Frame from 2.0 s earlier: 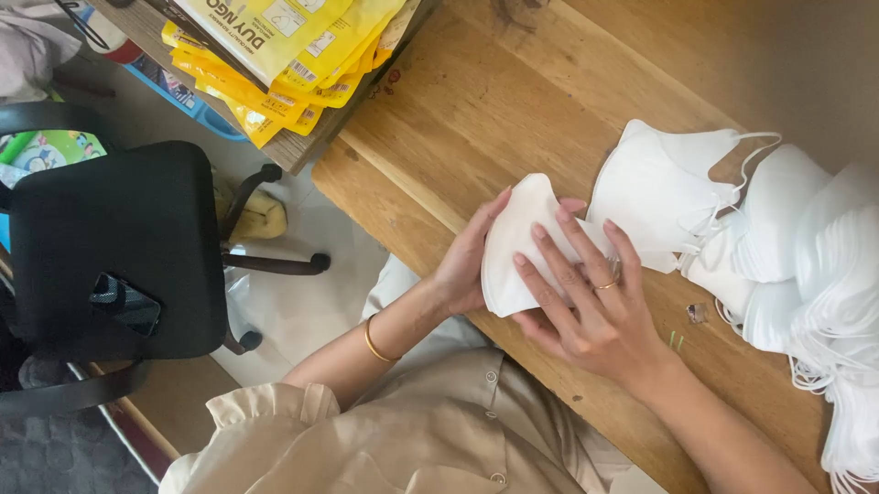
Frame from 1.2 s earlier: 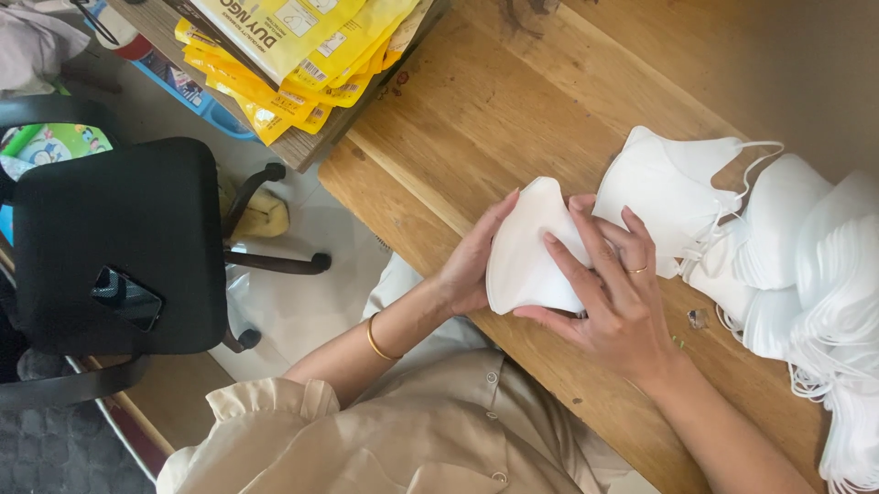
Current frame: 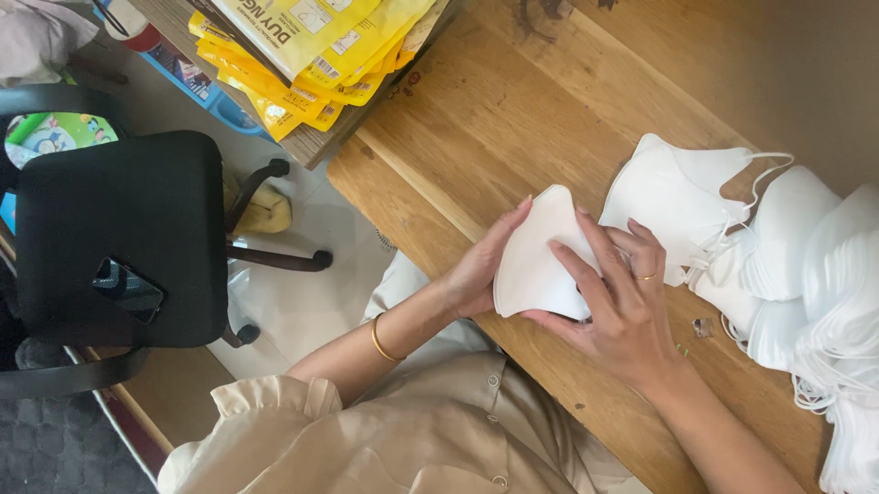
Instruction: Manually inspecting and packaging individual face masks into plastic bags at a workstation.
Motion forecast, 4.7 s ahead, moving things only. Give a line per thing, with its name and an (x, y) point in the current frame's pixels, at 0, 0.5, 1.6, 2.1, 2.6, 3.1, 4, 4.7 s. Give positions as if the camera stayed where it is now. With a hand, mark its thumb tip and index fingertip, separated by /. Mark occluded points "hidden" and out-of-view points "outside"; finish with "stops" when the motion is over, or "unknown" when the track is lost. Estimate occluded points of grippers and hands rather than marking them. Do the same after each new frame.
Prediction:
stack of white face masks: (543, 258) (547, 253) (548, 240) (555, 247) (530, 229) (520, 229) (533, 228) (549, 279)
white face mask: (670, 199) (670, 199) (670, 199) (670, 199) (669, 193) (661, 244) (666, 256) (623, 296)
left hand: (532, 199)/(574, 219) (529, 204)/(570, 223) (516, 184)/(588, 196) (530, 192)/(594, 210) (496, 173)/(567, 181) (494, 176)/(555, 177) (500, 172)/(571, 174) (551, 238)/(613, 245)
right hand: (518, 301)/(556, 244) (522, 293)/(558, 243) (573, 259)/(662, 184) (572, 272)/(652, 187) (577, 267)/(649, 191) (568, 311)/(629, 235) (656, 296)/(636, 252) (616, 325)/(599, 312)

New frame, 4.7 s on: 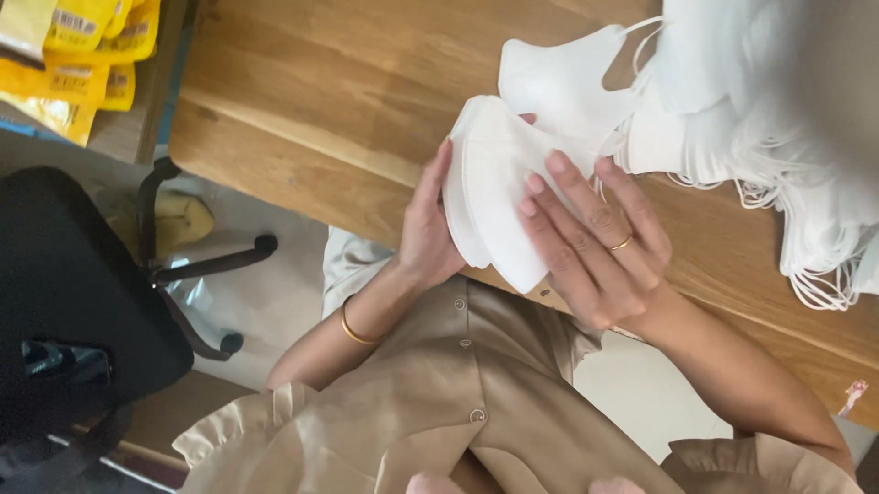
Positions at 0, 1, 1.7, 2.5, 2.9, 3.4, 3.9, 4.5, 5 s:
stack of white face masks: (470, 185) (489, 182) (481, 180) (499, 186) (500, 188) (502, 187) (502, 187) (495, 182) (474, 188)
white face mask: (519, 189) (492, 183) hidden hidden hidden hidden hidden hidden hidden
white face mask: (563, 89) (563, 89) (563, 89) (569, 84) (579, 68) (570, 79) (596, 62) (619, 132) (510, 180)
left hand: (452, 139)/(525, 119) (434, 129)/(520, 112) (444, 152)/(506, 123) (452, 161)/(539, 127) (453, 162)/(540, 131) (458, 159)/(539, 125) (462, 158)/(539, 124) (436, 132)/(531, 113) (439, 134)/(529, 117)
right hand: (544, 214)/(522, 206) (461, 294)/(475, 210) (480, 271)/(484, 242) (532, 187)/(601, 64) (581, 126)/(590, 98) (624, 126)/(603, 82) (631, 103)/(624, 65) (638, 199)/(644, 156) (535, 206)/(526, 199)

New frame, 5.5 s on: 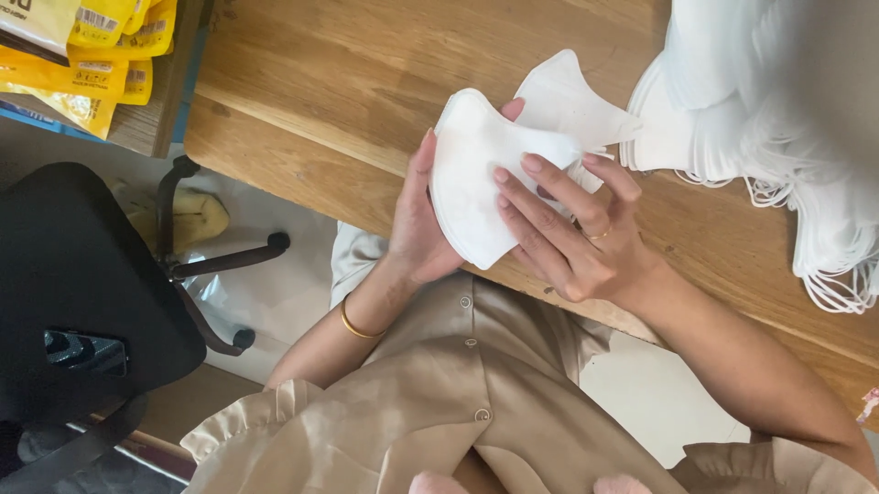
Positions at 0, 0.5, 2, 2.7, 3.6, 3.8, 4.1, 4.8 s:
stack of white face masks: (488, 178) (477, 176) (493, 181) (496, 182) (499, 153) (498, 152) (506, 182) (517, 210)
white face mask: (569, 103) (569, 103) (580, 110) (612, 92) (530, 215) (524, 210) stops
left hand: (433, 130)/(521, 104) (426, 135)/(497, 110) (441, 146)/(523, 114) (446, 146)/(524, 114) (487, 162)/(557, 143) (486, 167)/(557, 145) (502, 190)/(553, 157) (502, 210)/(534, 197)
right hand: (510, 219)/(505, 204) (465, 268)/(493, 188) (571, 162)/(650, 32) (635, 94)/(658, 83) (559, 192)/(562, 205) (551, 183)/(552, 199) (545, 179)/(547, 185) (524, 185)/(579, 164)

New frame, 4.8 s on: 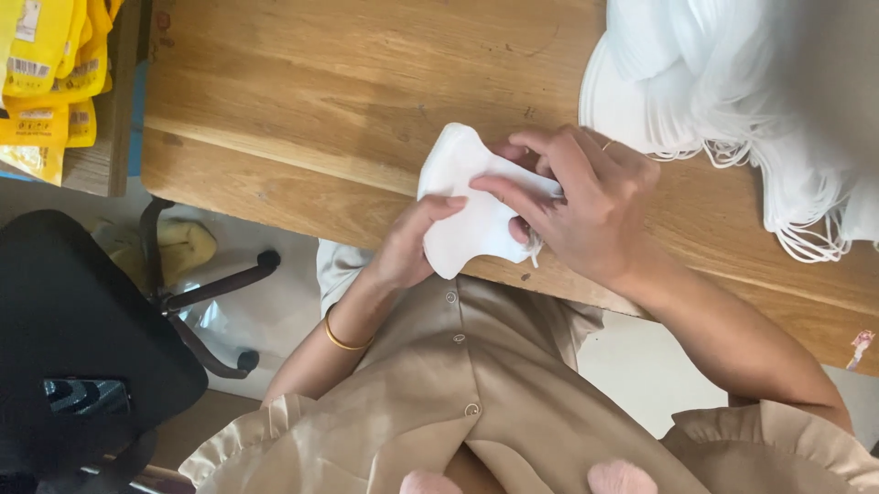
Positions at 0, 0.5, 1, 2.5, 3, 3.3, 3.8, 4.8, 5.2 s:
stack of white face masks: (474, 202) (455, 185) (460, 189) (457, 184) (456, 181) (449, 178) (460, 183) (444, 178) (425, 188)
white face mask: hidden hidden hidden hidden hidden hidden (525, 151) (449, 184) (429, 192)
bundle of white masks with tangled loops: hidden hidden (672, 28) (642, 26) (530, 64) stops
left hand: (461, 203)/(494, 186) (416, 164)/(474, 121) (424, 175)/(482, 131) (422, 164)/(483, 121) (423, 160)/(485, 119) (403, 151)/(472, 112) (404, 139)/(479, 109) (388, 147)/(471, 121) (373, 169)/(486, 133)
right hand: (473, 177)/(522, 149) (660, 13)/(645, 40) (654, 22)/(672, 40) (735, 7)/outside outside outside (567, 224)/(546, 193) (411, 306)/(410, 249) (393, 307)/(387, 272)

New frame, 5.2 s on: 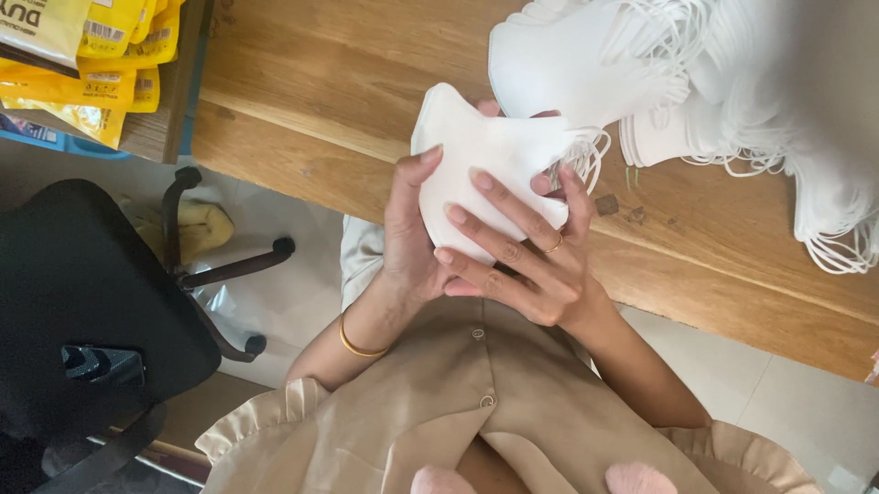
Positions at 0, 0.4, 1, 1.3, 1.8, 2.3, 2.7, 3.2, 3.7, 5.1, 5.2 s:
stack of white face masks: (481, 167) (468, 181) (479, 190) (476, 190) (471, 178) (471, 165) (556, 111) (524, 153) (497, 165) (533, 160) (535, 159)
yellow plastic mask bag: (41, 34) (41, 34) (41, 34) (41, 34) (166, 58) (283, 80) (371, 96) (380, 133) (399, 152) (436, 106) (441, 100)
left hand: (436, 144)/(540, 120) (452, 187)/(483, 128) (468, 193)/(484, 155) (449, 181)/(463, 132) (125, 61)/(65, 17) unknown
right hand: (439, 281)/(437, 246) (472, 327)/(462, 244) (557, 211)/(514, 174) (521, 224)/(503, 187) (494, 194)/(484, 168) (493, 182)/(486, 151) (578, 121)/(574, 92) (554, 154)/(540, 133) (520, 169)/(517, 155) (501, 148)/(489, 150) (504, 158)/(488, 163)

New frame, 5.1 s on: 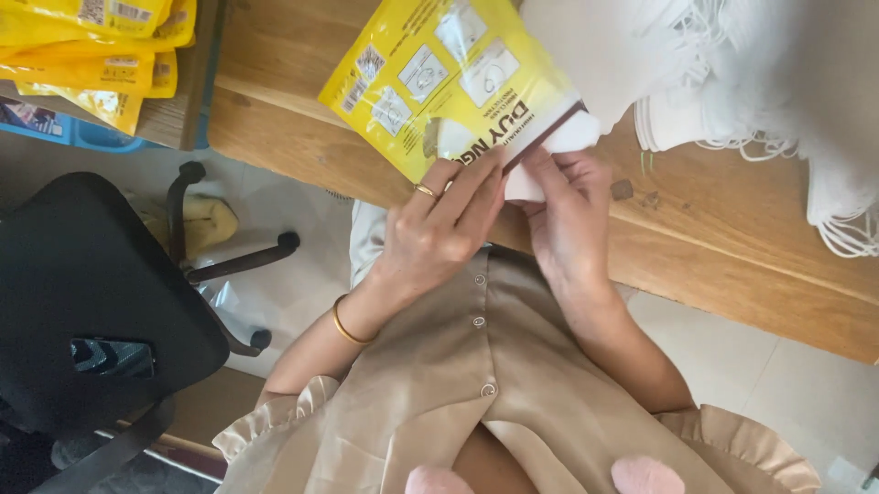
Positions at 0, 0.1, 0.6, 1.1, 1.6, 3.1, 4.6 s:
yellow plastic mask bag: (453, 93) (455, 88) (456, 124) (464, 275) (465, 269) (478, 251) (474, 224)
left hand: (498, 175)/(499, 168) (502, 171)/(502, 162) (528, 247)/(527, 227) (503, 250)/(494, 239) (450, 221)/(457, 215) (486, 192)/(473, 211) (473, 156)/(456, 154)
right hand: (525, 132)/(511, 134) (528, 142)/(511, 147) (520, 182)/(506, 192) (566, 285)/(565, 284) (575, 288)/(549, 211) (490, 211)/(503, 211) (527, 151)/(542, 140)

